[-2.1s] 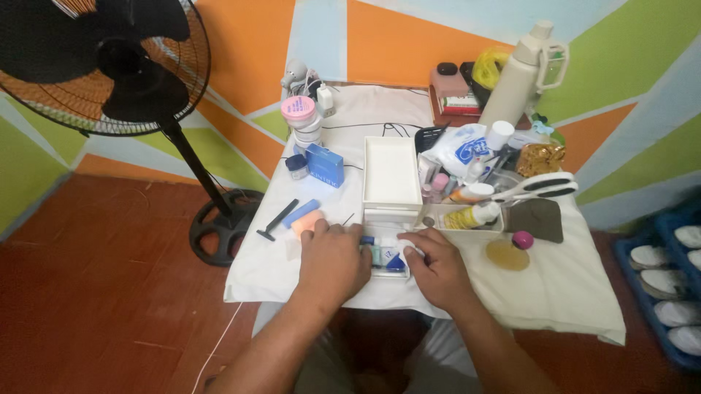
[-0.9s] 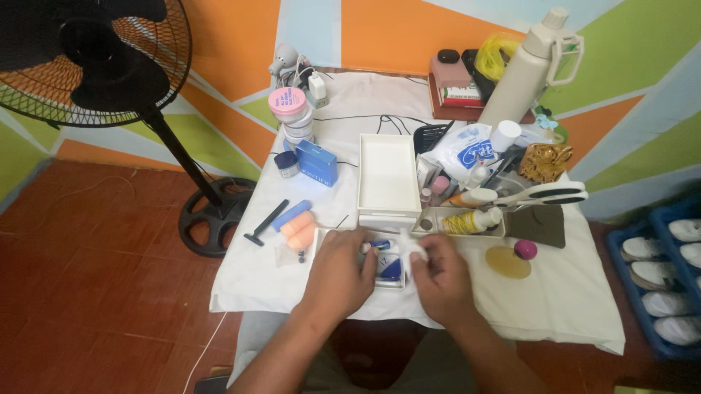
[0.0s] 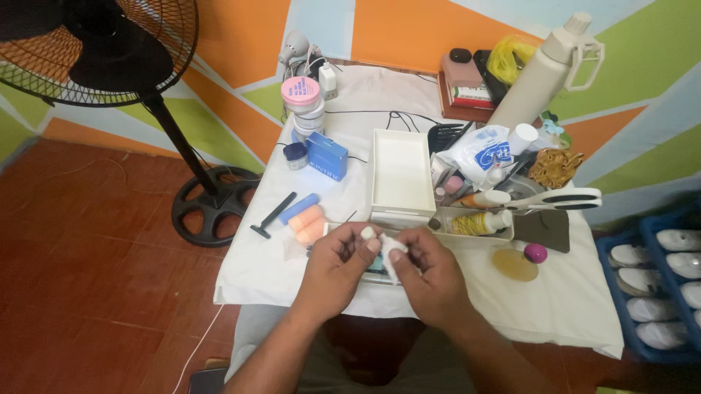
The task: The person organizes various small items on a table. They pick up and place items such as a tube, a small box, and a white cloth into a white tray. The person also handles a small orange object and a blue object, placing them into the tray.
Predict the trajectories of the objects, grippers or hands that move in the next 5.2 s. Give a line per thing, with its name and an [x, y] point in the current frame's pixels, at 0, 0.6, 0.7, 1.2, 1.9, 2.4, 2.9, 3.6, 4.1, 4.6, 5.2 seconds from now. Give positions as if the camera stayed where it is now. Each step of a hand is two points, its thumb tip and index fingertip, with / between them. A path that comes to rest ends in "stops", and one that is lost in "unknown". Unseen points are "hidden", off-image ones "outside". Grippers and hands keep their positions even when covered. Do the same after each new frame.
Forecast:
crumpled white tissue: [392, 253] [401, 232] [417, 223] [400, 236] [423, 256] [423, 256] [420, 256] [422, 253] [408, 217] [388, 215] [390, 246]
small blue tube with white cap: [371, 240] [386, 243] [388, 246] [390, 266] [292, 196] [295, 196] [294, 199] stops
small turquoise box: [376, 264] [376, 264] [376, 264] [376, 264] [376, 264] [376, 264] [376, 264] [374, 247] [392, 242] [385, 240] [387, 238]
left hand: [376, 244]/[380, 237] [385, 254]/[394, 237] [383, 254]/[394, 243] [384, 254]/[399, 268] [301, 201]/[293, 188] [302, 199]/[298, 191] [308, 198]/[302, 184] [358, 261]/[369, 244] [384, 232]/[400, 227] [354, 210]/[400, 211] [362, 223]/[401, 231]
right hand: [393, 255]/[392, 247] [404, 242]/[405, 230] [420, 236]/[421, 222] [407, 249]/[398, 229] [421, 264]/[415, 247] [424, 264]/[417, 250] [422, 262]/[415, 251] [425, 262]/[418, 253] [411, 238]/[415, 219] [391, 238]/[388, 221] [394, 271]/[392, 250]

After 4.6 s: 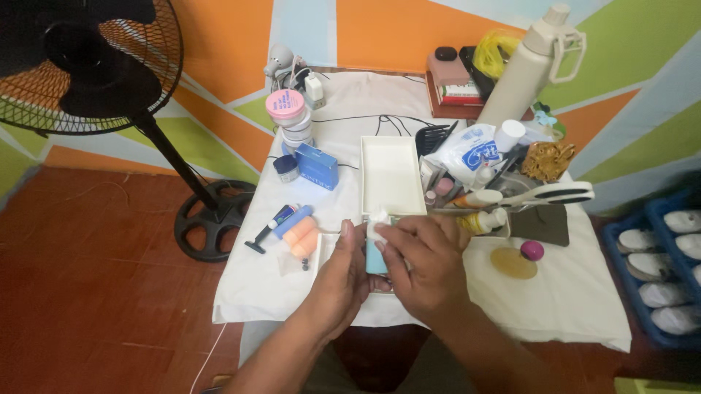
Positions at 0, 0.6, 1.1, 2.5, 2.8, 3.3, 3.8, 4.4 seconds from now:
crumpled white tissue: [379, 225] [382, 256] [377, 280] [380, 249] [405, 260] [380, 257] [396, 273] hidden
small turquoise box: [376, 251] [379, 248] [378, 256] [366, 264] [378, 271] [377, 280] [374, 278] [382, 279]
left hand: [344, 223]/[391, 220] [354, 235]/[395, 240] [355, 238]/[394, 257] [350, 253]/[372, 246] [375, 262]/[392, 263] [379, 284]/[383, 273] [378, 285]/[382, 277] [377, 295]/[372, 280]
right hand: [383, 248]/[379, 232] [388, 281]/[384, 260] [383, 301]/[384, 283] [384, 270]/[389, 257] [405, 274]/[406, 259] [397, 271]/[394, 259] [405, 276]/[395, 264] [405, 281]/[402, 274]

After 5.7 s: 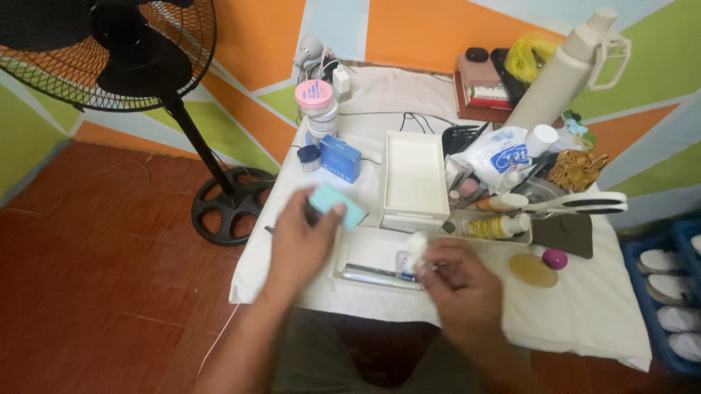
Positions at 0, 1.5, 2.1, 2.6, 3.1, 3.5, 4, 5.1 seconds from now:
crumpled white tissue: [415, 250] [460, 267] [425, 274] [390, 245] [411, 223] [392, 243] [411, 231] [411, 246]
clear packet with blue triangle: [405, 265] [411, 266] [409, 255] [403, 228] [396, 242] [378, 243] [396, 264] [389, 243]
left hand: [340, 211]/[327, 194] [404, 274]/[398, 249] [401, 261]/[397, 247] [381, 236]/[404, 233] [380, 242]/[399, 238] [379, 242]/[400, 228] [389, 258]/[407, 249] [386, 258]/[387, 255]
right hand: [421, 270]/[427, 261] [460, 282]/[456, 254] [428, 288]/[430, 278] [405, 256]/[405, 245] [419, 232]/[425, 218] [398, 257]/[404, 245] [414, 244]/[418, 231] [409, 263]/[418, 255]

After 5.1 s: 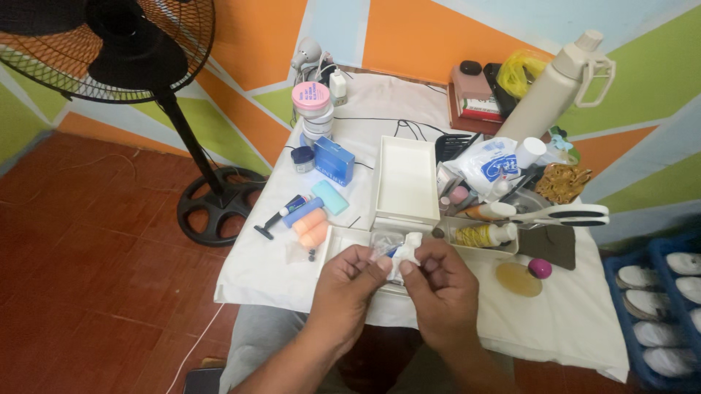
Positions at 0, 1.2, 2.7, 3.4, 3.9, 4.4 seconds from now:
crumpled white tissue: [407, 252] [426, 269] [425, 275] [441, 238] [411, 252] [380, 282]
clear packet with blue triangle: [387, 247] [295, 182] [292, 186] stops
long silver tube: hidden [372, 282] [383, 282] [398, 258] [410, 237] [387, 243]
left hand: [383, 262]/[384, 260] [300, 185]/[281, 174] [408, 307]/[382, 279] [402, 273]/[403, 252] [394, 257]/[412, 251] [371, 251]/[394, 248]
right hand: [406, 268]/[414, 261] [430, 284]/[435, 276] [433, 284]/[436, 275] [430, 245]/[430, 225] [409, 268]/[416, 251] [385, 291]/[386, 279]

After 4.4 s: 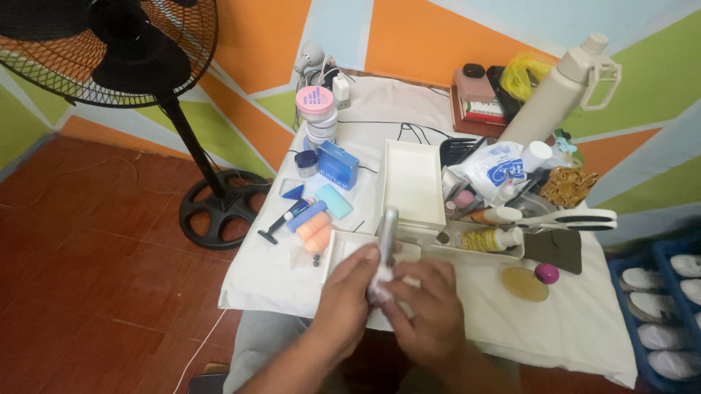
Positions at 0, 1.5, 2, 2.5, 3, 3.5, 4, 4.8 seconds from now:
crumpled white tissue: [381, 287] [406, 247] [413, 239] [369, 306] [377, 278] [418, 267] [431, 260] [430, 266]
long silver tube: [387, 246] [394, 273] [405, 288] [371, 264] [355, 244] [283, 248] [282, 258] [280, 276]
left hand: [371, 255]/[395, 252] [381, 258]/[407, 264] [387, 267]/[410, 281] [363, 244]/[391, 244] [355, 251]/[370, 244] [288, 260]/[285, 235] [326, 255]/[321, 242] [341, 260]/[339, 260]
right hand: [386, 295]/[388, 283] [404, 266]/[409, 253] [411, 259]/[420, 248] [375, 319]/[372, 304] [381, 290]/[386, 278] [413, 274]/[420, 264] [427, 272]/[432, 263] [427, 279]/[431, 270]

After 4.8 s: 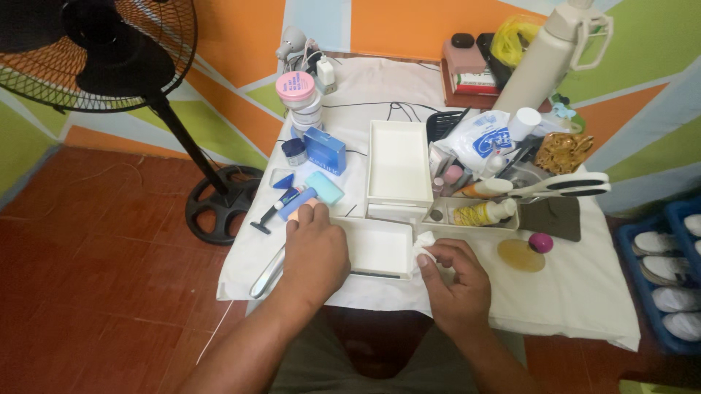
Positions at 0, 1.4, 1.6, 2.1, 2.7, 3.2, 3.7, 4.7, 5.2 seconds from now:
crumpled white tissue: [423, 246] [402, 241] [405, 228] [350, 239] hidden hidden hidden [344, 210] [344, 208]
black razor: [268, 216] [268, 216] [268, 216] [268, 216] [268, 216] [266, 223] [258, 214] [348, 236] [360, 232]
small clear plastic razor cap: hidden [377, 257] [362, 248] [328, 253] [250, 265] [223, 267] [227, 261] [324, 234] [330, 228]
left hand: [334, 247]/[332, 247] [384, 259]/[387, 247] [367, 254]/[368, 236] [344, 261]/[348, 242] [264, 262]/[267, 246] [232, 262]/[239, 247] [234, 256]/[238, 242] [321, 236]/[330, 213] [318, 234]/[327, 208]
right hand: [420, 260]/[424, 250] [401, 255]/[406, 244] [397, 244]/[403, 235] [352, 255]/[351, 239] [336, 227]/[329, 208] [273, 224]/[262, 216] [258, 226]/[251, 211] [345, 251]/[343, 236] [353, 238]/[351, 223]

